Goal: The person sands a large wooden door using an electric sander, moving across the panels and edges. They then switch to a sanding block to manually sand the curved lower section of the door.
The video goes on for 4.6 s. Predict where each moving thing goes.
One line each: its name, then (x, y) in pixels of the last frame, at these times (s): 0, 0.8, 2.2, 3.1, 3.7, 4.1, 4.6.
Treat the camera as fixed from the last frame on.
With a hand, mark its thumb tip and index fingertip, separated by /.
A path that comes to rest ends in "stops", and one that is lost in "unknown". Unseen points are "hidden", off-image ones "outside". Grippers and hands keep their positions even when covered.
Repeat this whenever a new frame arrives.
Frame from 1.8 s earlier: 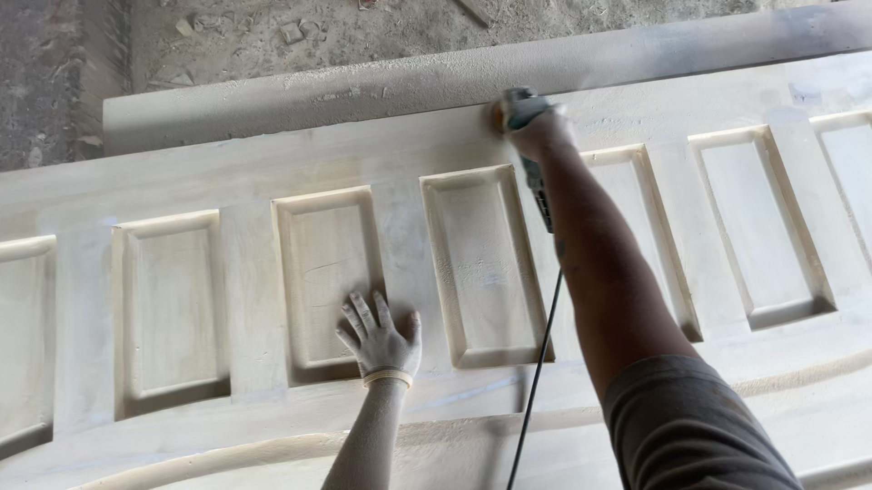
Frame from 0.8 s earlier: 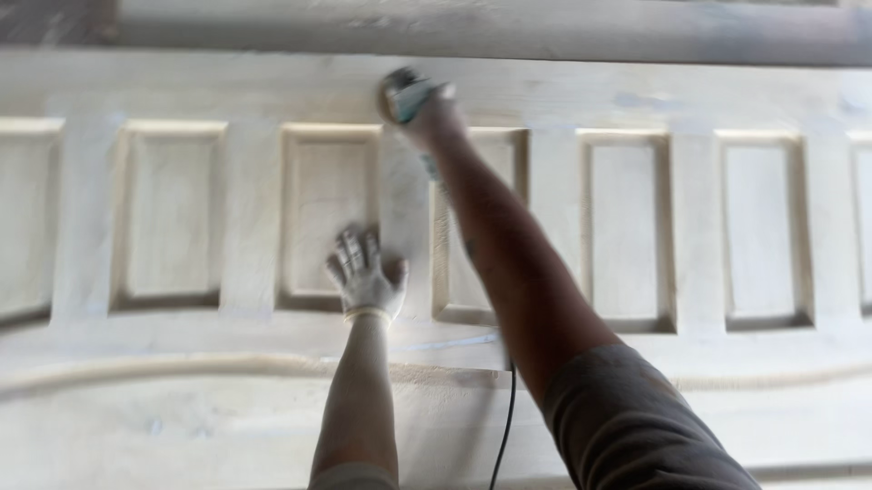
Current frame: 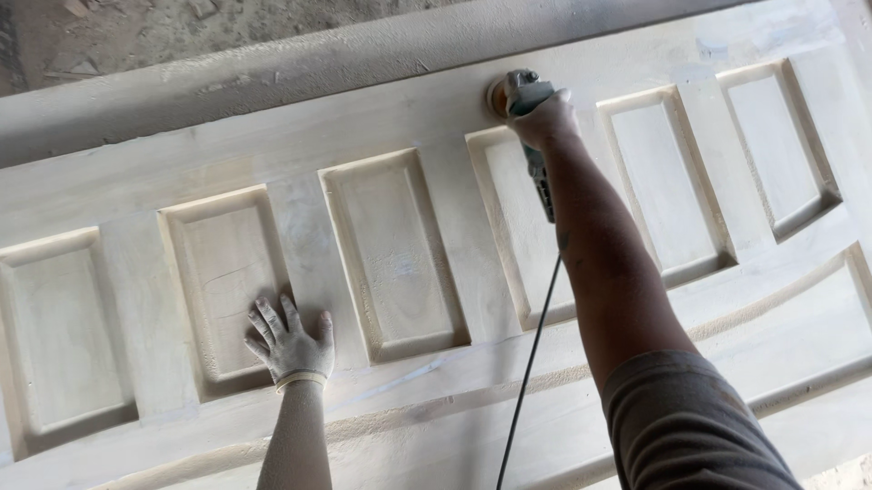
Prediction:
teal corded electric sander: (531, 133) (473, 131) (266, 189) (476, 125) (619, 119) (560, 103) (540, 111)
left hand: (324, 312)/(279, 294) (352, 298)/(307, 278) (242, 347)/(192, 325) (472, 289)/(417, 269) (474, 292)/(416, 277) (471, 291)/(414, 277) (485, 293)/(428, 277)
right hand: (507, 121)/(561, 99) (446, 124)/(501, 95) (232, 188)/(281, 151) (455, 128)/(502, 100) (604, 109)/(647, 87) (545, 74)/(584, 72) (517, 69)/(521, 77)

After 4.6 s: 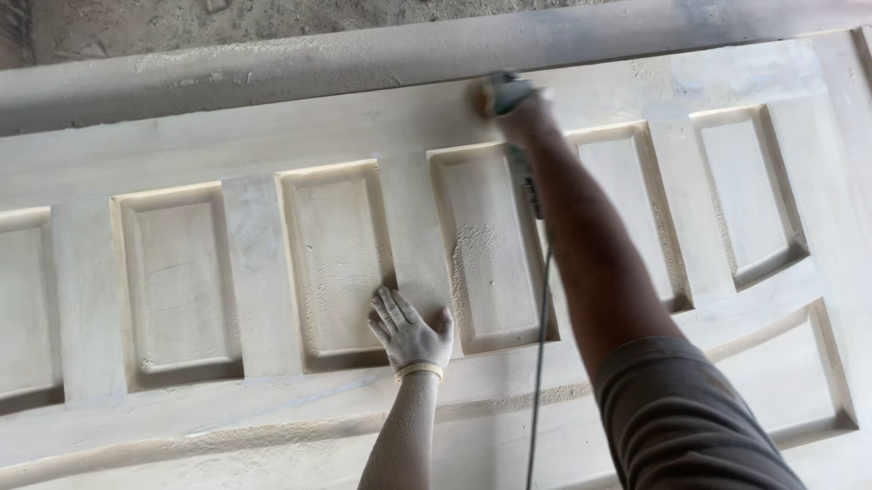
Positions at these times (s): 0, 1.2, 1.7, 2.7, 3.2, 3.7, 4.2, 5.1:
teal corded electric sander: (512, 129) (460, 115) (623, 118) (725, 108) (713, 125) (693, 127) (714, 128) (582, 111)
left hand: (444, 307)/(387, 287) (439, 301)/(383, 283) (564, 269)/(500, 261) (585, 278)/(532, 265) (585, 280)/(535, 266) stops
right hand: (490, 86)/(496, 94) (447, 125)/(481, 90) (607, 115)/(646, 97) (713, 96)/(759, 86) (695, 114)/(738, 98) (675, 105)/(718, 101) (697, 113)/(739, 101) (567, 88)/(574, 86)

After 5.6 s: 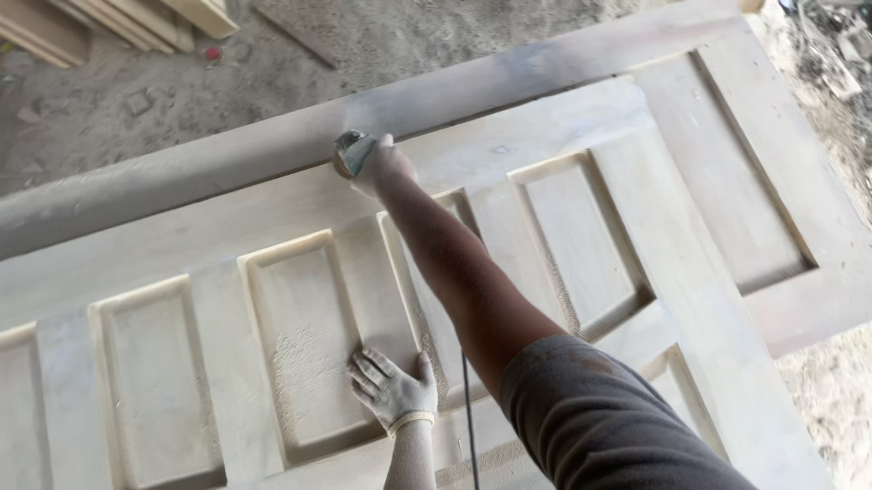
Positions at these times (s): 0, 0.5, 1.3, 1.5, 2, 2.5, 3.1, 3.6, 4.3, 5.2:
teal corded electric sander: (361, 166) (562, 115) (677, 171) (703, 216) (724, 354) outside outside outside outside outside
left hand: (422, 350)/(360, 342) (429, 351)/(369, 342) (431, 347)/(374, 338) (424, 337)/(367, 328) (422, 379)/(386, 345) outside/(397, 478) outside outside outside outside
right hand: (359, 179)/(388, 146) (548, 113)/(587, 93) (661, 159)/(709, 152) (684, 202)/(730, 200) (708, 331)/(747, 316) outside outside outside outside outside

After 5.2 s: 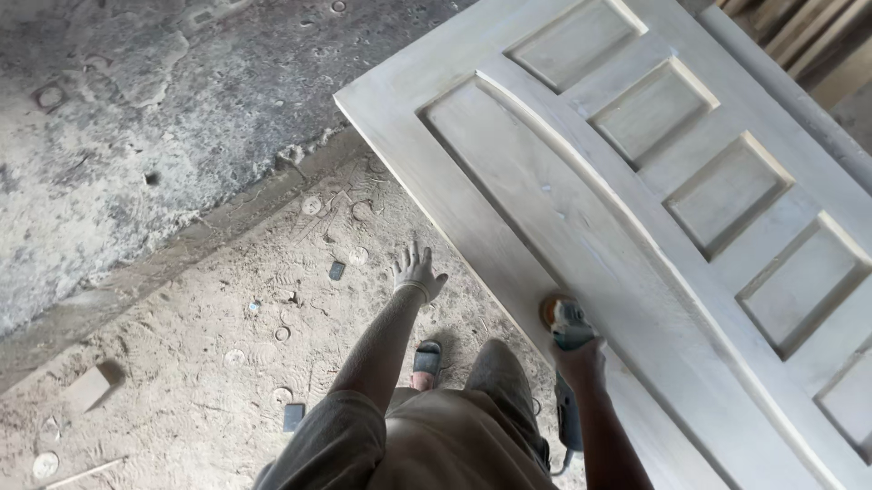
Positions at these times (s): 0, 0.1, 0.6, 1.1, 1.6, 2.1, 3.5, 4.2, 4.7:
teal corded electric sander: (571, 357) (547, 326) (458, 212) (411, 150) (444, 92) (520, 122) (661, 106) (604, 131) (504, 118)
left hand: (445, 275)/(426, 245) (436, 262)/(416, 233) (375, 162)/(363, 151) (358, 128)/(351, 120) (394, 132)/(390, 106) (429, 150)/(433, 114) (491, 119)/(490, 84) (488, 112)/(486, 79) (436, 92)/(430, 73)
right hand: (550, 343)/(593, 341) (530, 315)/(568, 310) (443, 215)/(478, 201) (399, 160)/(428, 143) (430, 95)/(463, 94) (510, 112)/(546, 123) (651, 93)/(691, 97) (592, 124)/(626, 124) (490, 120)/(520, 116)

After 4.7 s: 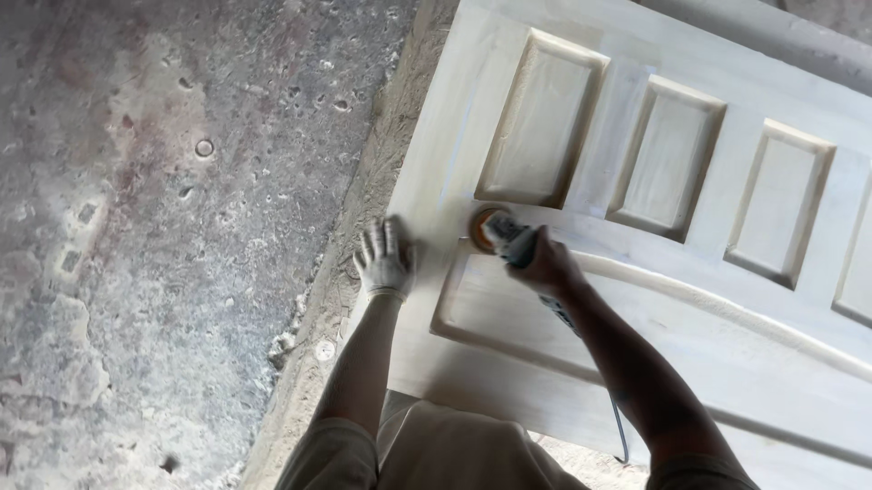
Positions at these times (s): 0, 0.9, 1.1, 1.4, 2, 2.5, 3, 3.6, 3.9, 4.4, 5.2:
teal corded electric sander: (522, 255) (539, 133) (559, 87) (516, 63) (493, 179) (454, 270) (442, 284) (447, 347) (502, 357) (593, 411) (449, 345)
left hand: (410, 246)/(385, 221) (393, 247)/(395, 266) (394, 246)/(397, 268) (370, 252)/(370, 272) (385, 237)/(386, 255) (352, 286)/(363, 302) (355, 282)/(362, 290) (363, 328)/(355, 310) (376, 329)/(351, 307) (420, 344)/(406, 299) (372, 317)/(354, 280)
right hand: (509, 269)/(536, 238) (523, 144)/(561, 107) (534, 86)/(585, 46) (495, 55)/(530, 20) (470, 185)/(514, 150) (441, 285)/(467, 246) (442, 315)/(465, 273) (453, 374)/(466, 328) (503, 385)/(525, 346) (576, 398)/(619, 395) (441, 366)/(473, 345)

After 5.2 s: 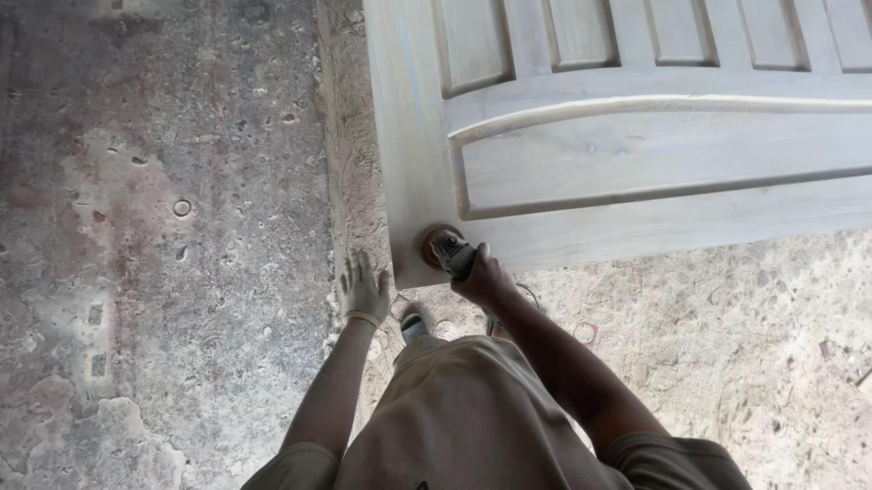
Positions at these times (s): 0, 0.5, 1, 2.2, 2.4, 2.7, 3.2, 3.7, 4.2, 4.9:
teal corded electric sander: (461, 263) (584, 285) (559, 230) (417, 226) (440, 175) (478, 182) (384, 269) (421, 205) (421, 193) hidden
left hand: (387, 270)/(360, 248) (475, 332)/(463, 290) (562, 289)/(557, 289) (361, 337)/(347, 330) (278, 418)/(263, 423) outside (415, 329)/(375, 294) (443, 257)/(415, 251) (379, 288)/(358, 279) outside
right hand: (460, 282)/(481, 256) (566, 278)/(601, 269) (561, 210)/(564, 190) (405, 206)/(396, 191) (431, 160)/(435, 133) (438, 143)/(445, 127) (407, 246)/(356, 241) (411, 232)/(410, 223) (415, 214)/(421, 203) (276, 293)/(292, 264)

